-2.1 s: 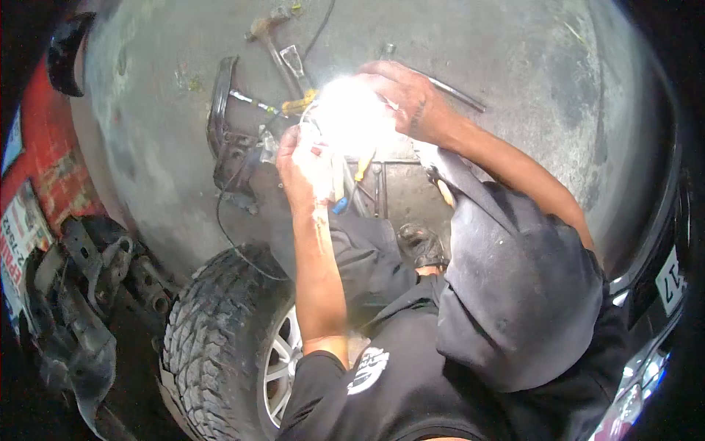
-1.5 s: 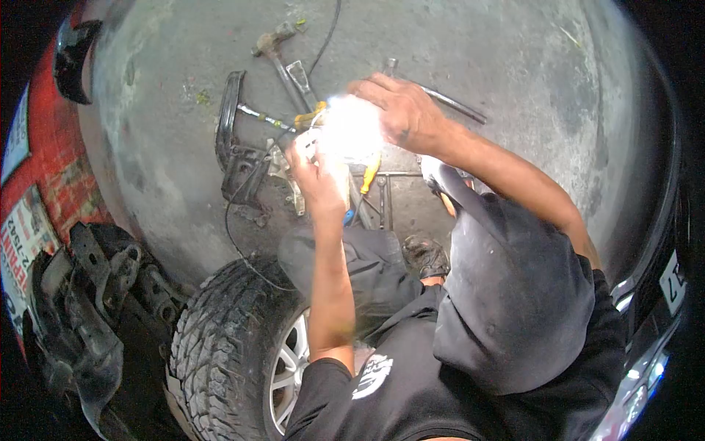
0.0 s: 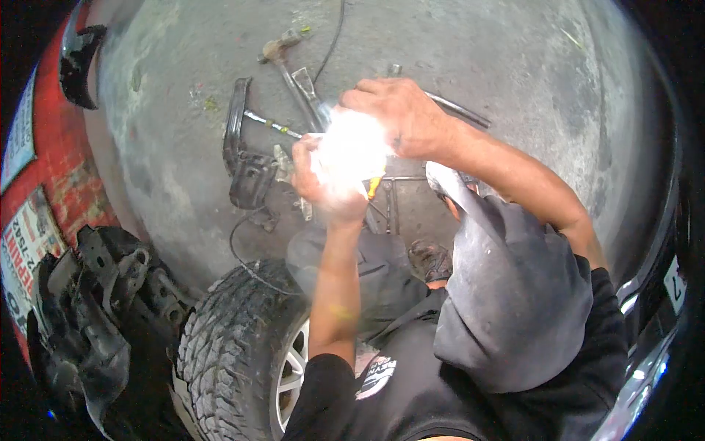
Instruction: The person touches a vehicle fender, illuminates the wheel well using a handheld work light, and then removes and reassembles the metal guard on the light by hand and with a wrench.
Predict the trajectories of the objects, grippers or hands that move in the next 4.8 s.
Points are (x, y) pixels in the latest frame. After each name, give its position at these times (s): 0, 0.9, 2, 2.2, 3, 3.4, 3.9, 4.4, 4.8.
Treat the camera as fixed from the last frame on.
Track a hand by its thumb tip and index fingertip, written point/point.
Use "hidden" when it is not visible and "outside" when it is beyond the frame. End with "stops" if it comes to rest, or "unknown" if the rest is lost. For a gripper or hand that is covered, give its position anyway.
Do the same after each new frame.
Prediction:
corded work light with yellow handle: (344, 138) (372, 140) (372, 148) (373, 146) (381, 137) (377, 141) (373, 133) (367, 127) (367, 129)
steel socket wrench: (443, 101) (443, 101) (430, 91) (427, 89) (416, 62) stops
left hand: (326, 142)/(337, 146) (361, 94)/(358, 96) (369, 101)/(370, 90) (369, 103)/(369, 92) (372, 108)/(374, 94) (383, 115)/(383, 105) (385, 104)/(386, 101) stops
right hand: (358, 140)/(344, 117) (393, 105)/(387, 111) (426, 100)/(432, 92) (425, 97)/(426, 88) (409, 102)/(401, 90) (379, 97)/(378, 93) (379, 94)/(379, 91) (381, 96)/(376, 93) (379, 98)/(375, 96)

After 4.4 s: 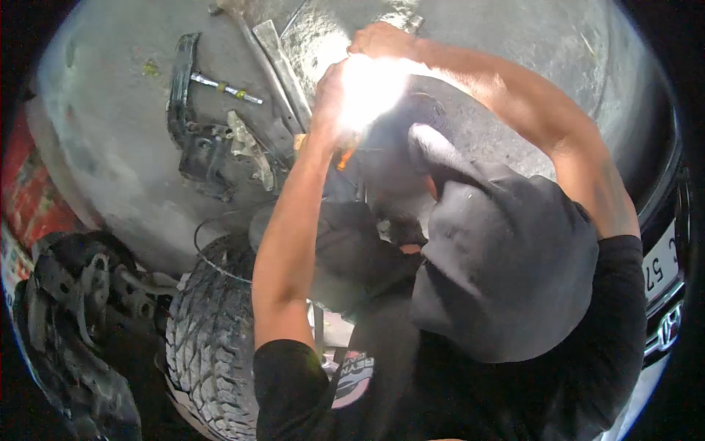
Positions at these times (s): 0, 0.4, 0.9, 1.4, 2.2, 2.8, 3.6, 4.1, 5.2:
corded work light with yellow handle: (352, 110) (351, 113) (357, 124) (349, 125) (354, 140) (292, 176) (274, 206) (283, 202) (318, 138)
left hand: (386, 84)/(375, 79) (386, 88)/(380, 82) (361, 152)/(352, 126) (347, 144)/(336, 120) (333, 156)/(323, 124) (281, 166)/(258, 141) (308, 182)/(269, 137) (299, 165)/(288, 152) (307, 158)/(296, 129)
right hand: (366, 58)/(360, 53) (363, 60)/(357, 55) (403, 77)/(387, 63) (426, 95)/(414, 71) (437, 100)/(418, 67) (373, 175)/(360, 117) (302, 263)/(274, 189) (311, 257)/(287, 178) (401, 107)/(385, 80)

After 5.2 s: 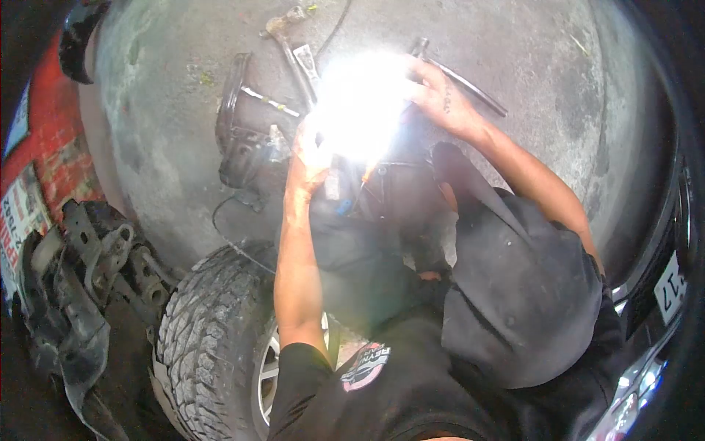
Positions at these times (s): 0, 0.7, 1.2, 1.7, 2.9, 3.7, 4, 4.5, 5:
corded work light with yellow handle: (342, 119) (347, 115) (355, 117) (360, 119) (366, 115) (358, 108) stops
left hand: (332, 140)/(325, 119) (330, 135)/(324, 107) (345, 136)/(343, 110) (352, 137)/(350, 114) (357, 133)/(354, 114) (366, 124)/(352, 94) (365, 116)/(352, 91) (368, 116)/(358, 95) (365, 114)/(355, 98)
right hand: (403, 85)/(391, 71) (418, 86)/(400, 67) (418, 94)/(403, 70) (415, 98)/(401, 78) (416, 111)/(403, 89) (393, 92)/(381, 73) (389, 88)/(382, 70) stops

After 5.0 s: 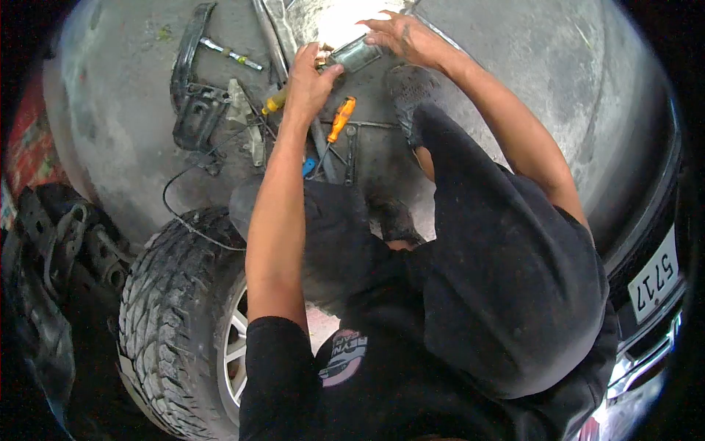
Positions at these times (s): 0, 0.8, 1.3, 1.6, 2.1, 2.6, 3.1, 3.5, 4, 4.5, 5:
corded work light with yellow handle: (331, 61) (334, 64) (334, 68) (338, 72) (336, 78) (336, 78) (337, 78) (334, 74) (328, 66) (327, 66) (337, 69)
left hand: (338, 68)/(329, 50) (345, 71)/(324, 44) (338, 82)/(314, 57) (337, 87)/(325, 63) (330, 90)/(324, 72) (335, 93)/(329, 77) (338, 94)/(331, 78) (335, 93)/(323, 70) (323, 87)/(314, 64) (322, 87)/(313, 60) (340, 89)/(313, 52)
right hand: (367, 40)/(359, 20) (374, 42)/(369, 18) (384, 51)/(378, 23) (385, 54)/(385, 26) (383, 46)/(385, 22) (380, 44)/(380, 22) (386, 43)/(386, 24) (387, 42)/(381, 21) (396, 52)/(388, 25) (403, 60)/(388, 44) (384, 57)/(372, 49)

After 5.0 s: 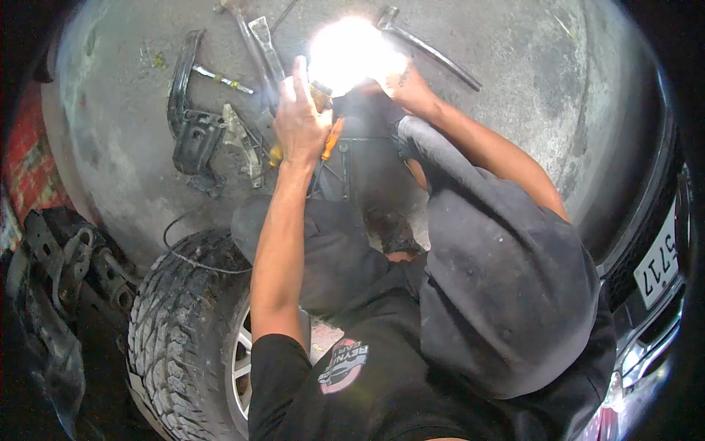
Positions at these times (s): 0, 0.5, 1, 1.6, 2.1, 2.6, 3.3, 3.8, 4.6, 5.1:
corded work light with yellow handle: (324, 88) (331, 96) (336, 97) (333, 103) (326, 101) (330, 100) (341, 77) (341, 74) (350, 94) (345, 93)
left hand: (328, 108)/(300, 74) (337, 119)/(314, 70) (334, 120)/(323, 81) (326, 79)/(326, 75) (313, 73)/(317, 73) (312, 68)/(320, 66) (349, 107)/(329, 74) (343, 90)/(338, 76) (343, 100)/(351, 100) (341, 86)/(338, 99)
right hand: (368, 73)/(356, 66) (375, 75)/(363, 68) (384, 81)/(373, 72) (381, 80)/(372, 75) (372, 93)/(362, 84) (369, 87)/(355, 76) (368, 63)/(362, 58) (369, 48)/(372, 33) (378, 59)/(370, 41) (371, 65)/(363, 58)

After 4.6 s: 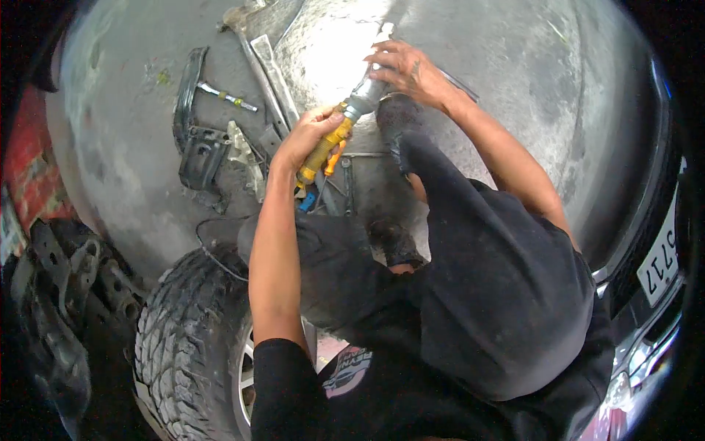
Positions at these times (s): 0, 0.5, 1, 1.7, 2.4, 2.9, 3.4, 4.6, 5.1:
corded work light with yellow handle: (350, 110) (347, 110) (347, 105) (342, 104) (343, 105) (344, 117) (335, 128) (324, 133) (324, 133)
wire cage lamp guard: hidden hidden hidden hidden hidden (370, 60) (366, 75) (357, 87) (355, 88)
left hand: (344, 116)/(352, 116) (342, 102)/(340, 116) (347, 109)/(337, 102) (349, 123)/(341, 103) (349, 125)/(341, 102) (337, 133)/(334, 107) (334, 138)/(326, 113) (326, 81)/(327, 80) (323, 84)/(324, 84)
right hand: (377, 75)/(368, 58) (370, 82)/(362, 75) (370, 68)/(356, 59) (364, 69)/(350, 54) (388, 77)/(378, 56) (356, 41)/(352, 38) (370, 60)/(362, 49) (361, 72)/(357, 69) (360, 73)/(354, 70)

